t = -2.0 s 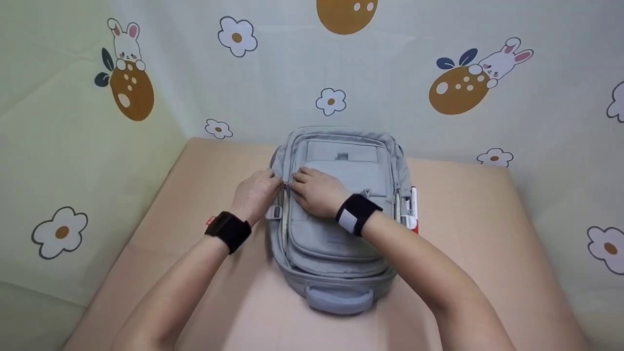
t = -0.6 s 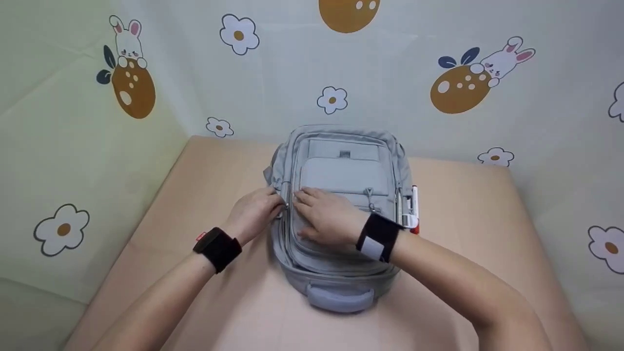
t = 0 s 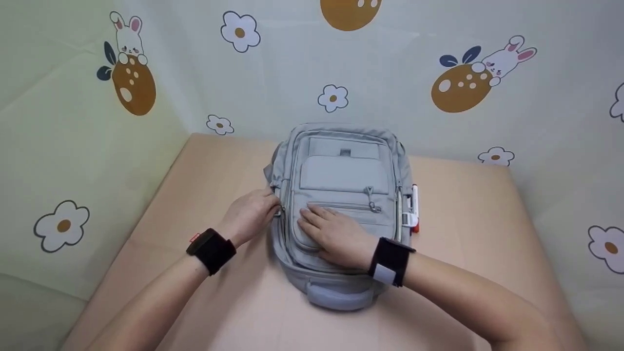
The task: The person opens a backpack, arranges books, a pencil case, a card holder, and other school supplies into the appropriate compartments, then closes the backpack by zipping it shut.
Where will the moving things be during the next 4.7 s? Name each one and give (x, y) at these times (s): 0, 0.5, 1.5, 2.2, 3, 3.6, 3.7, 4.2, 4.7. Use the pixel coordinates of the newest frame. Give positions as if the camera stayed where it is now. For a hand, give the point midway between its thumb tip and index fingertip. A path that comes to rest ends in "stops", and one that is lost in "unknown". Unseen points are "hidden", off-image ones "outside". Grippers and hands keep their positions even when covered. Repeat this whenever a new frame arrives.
left hand: (276, 210) (277, 240) (273, 243) (274, 251) (314, 272) (310, 274) (309, 274) (331, 274) (363, 274)
right hand: (304, 238) (304, 239) (356, 256) (368, 271) (371, 269) (396, 246) (393, 247) stops

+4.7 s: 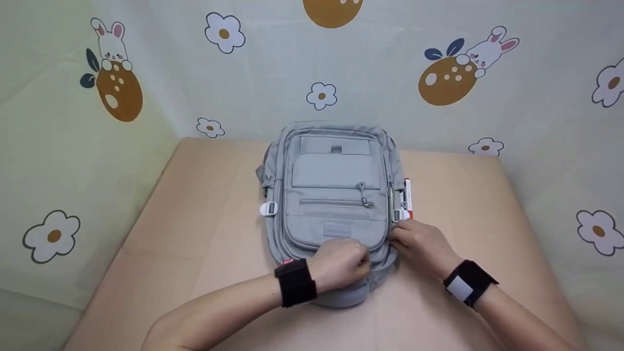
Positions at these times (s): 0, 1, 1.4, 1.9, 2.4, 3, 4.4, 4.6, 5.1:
left hand: (358, 269) (303, 262) (303, 258) (303, 258) (303, 258) (304, 257) (356, 259) stops
right hand: (385, 244) (385, 244) (363, 258) (342, 280) (371, 265) (406, 253) (395, 251) (397, 242) (399, 224)

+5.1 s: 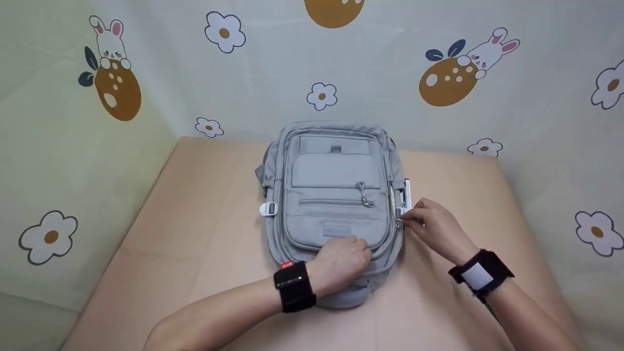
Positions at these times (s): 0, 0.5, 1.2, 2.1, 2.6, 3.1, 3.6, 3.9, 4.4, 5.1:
left hand: (357, 262) (357, 264) (359, 265) (360, 266) (361, 265) (361, 265) (361, 253) (366, 223) unknown
right hand: (399, 225) (401, 228) (399, 198) (396, 182) (390, 187) (384, 180) (392, 190) (389, 195) (389, 201) (393, 228)

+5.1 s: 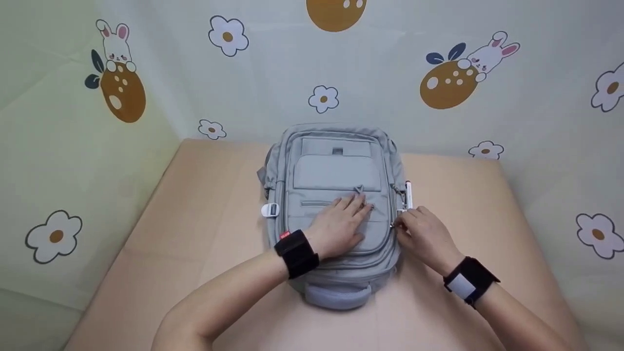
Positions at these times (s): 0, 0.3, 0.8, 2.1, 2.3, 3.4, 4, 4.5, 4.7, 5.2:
left hand: (363, 223) (352, 236) (331, 239) (313, 242) (299, 240) (293, 240) (301, 245) (313, 253) (311, 254) (303, 259)
right hand: (394, 230) (394, 230) (396, 233) (376, 263) (377, 263) (315, 263) (314, 260) (340, 255) (362, 252) (368, 250)

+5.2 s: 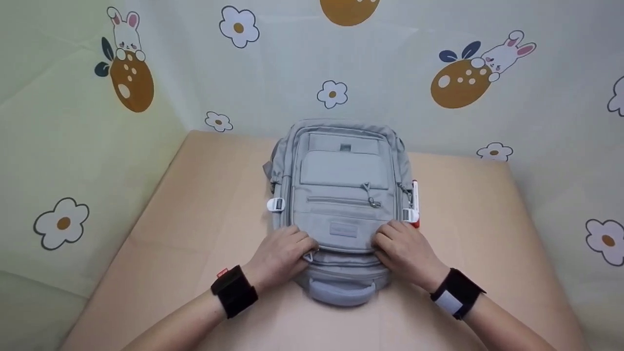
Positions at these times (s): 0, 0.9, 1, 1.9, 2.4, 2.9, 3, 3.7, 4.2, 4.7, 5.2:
left hand: (308, 255) (286, 247) (278, 241) (275, 232) (274, 232) (276, 212) (276, 205) (280, 192) (281, 197) (299, 211) (308, 192)
right hand: (373, 247) (373, 247) (374, 247) (327, 248) (320, 240) (321, 241) (321, 242) (321, 243) (352, 248) (368, 228) (377, 197)

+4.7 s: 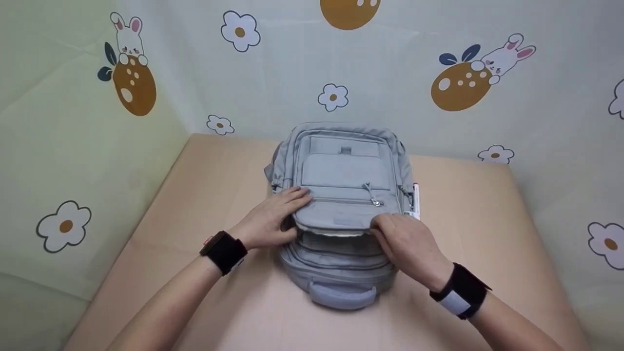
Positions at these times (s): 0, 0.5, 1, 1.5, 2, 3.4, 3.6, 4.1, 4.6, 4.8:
white marker with red cap: (416, 203) (416, 203) (416, 203) (416, 203) (413, 206) (399, 201) (380, 207) (371, 191) stops
left hand: (300, 214) (309, 195) (310, 183) (305, 178) (306, 169) stops
right hand: (369, 231) (377, 199) (386, 186) (429, 195) (417, 203) (411, 210) (390, 215) (374, 200) (370, 193) (395, 184)

